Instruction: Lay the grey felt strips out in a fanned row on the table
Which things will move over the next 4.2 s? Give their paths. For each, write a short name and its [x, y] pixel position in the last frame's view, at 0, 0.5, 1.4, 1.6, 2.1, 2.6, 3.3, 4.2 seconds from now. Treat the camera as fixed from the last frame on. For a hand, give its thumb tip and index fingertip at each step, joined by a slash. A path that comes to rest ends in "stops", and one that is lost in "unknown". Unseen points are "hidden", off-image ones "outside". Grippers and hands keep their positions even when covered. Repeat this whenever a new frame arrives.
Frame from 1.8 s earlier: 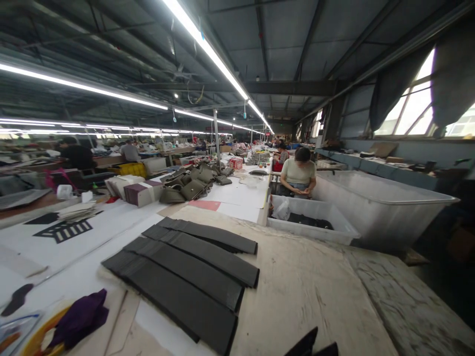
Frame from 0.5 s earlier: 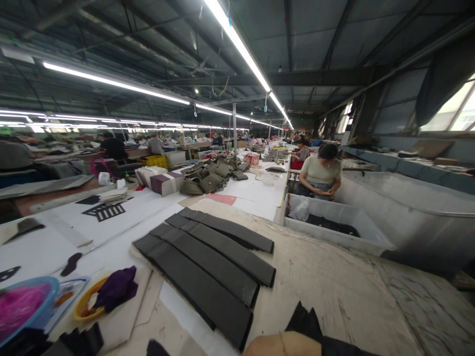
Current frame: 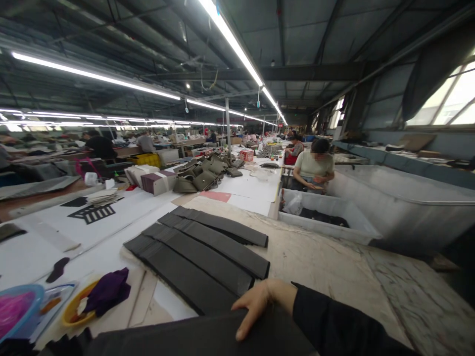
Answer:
stack of grey felt strips: [215, 338] outside outside outside outside outside outside outside
right hand: [248, 352]/[240, 337] outside outside outside outside outside outside outside

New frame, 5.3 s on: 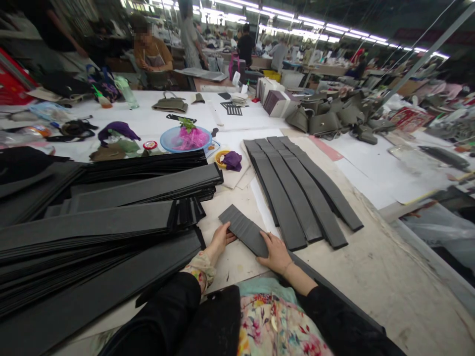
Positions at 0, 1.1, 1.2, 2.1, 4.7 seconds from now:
stack of grey felt strips: [286, 258] [284, 256] [284, 257] [285, 257] [259, 242]

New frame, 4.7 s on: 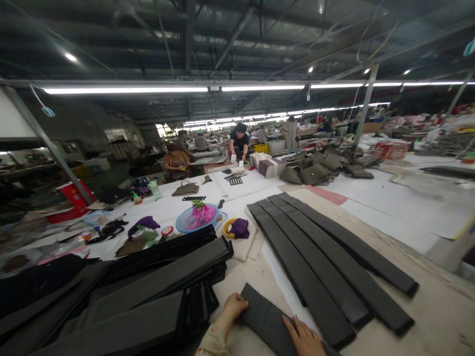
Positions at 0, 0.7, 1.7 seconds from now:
stack of grey felt strips: [289, 336] outside outside

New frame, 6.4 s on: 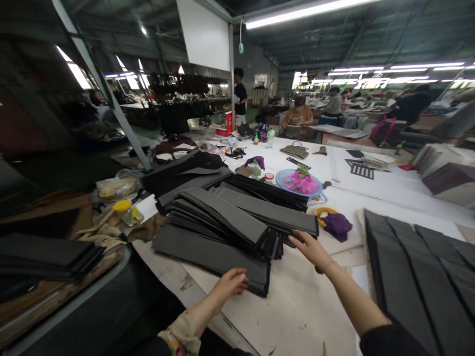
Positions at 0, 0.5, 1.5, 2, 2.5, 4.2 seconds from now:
stack of grey felt strips: [226, 216] [216, 217] [254, 269] outside outside hidden
left hand: [246, 276]/[247, 273] [229, 234]/[234, 235] unknown
right hand: [291, 239]/[292, 233] [233, 227]/[240, 222] outside/[314, 305] unknown

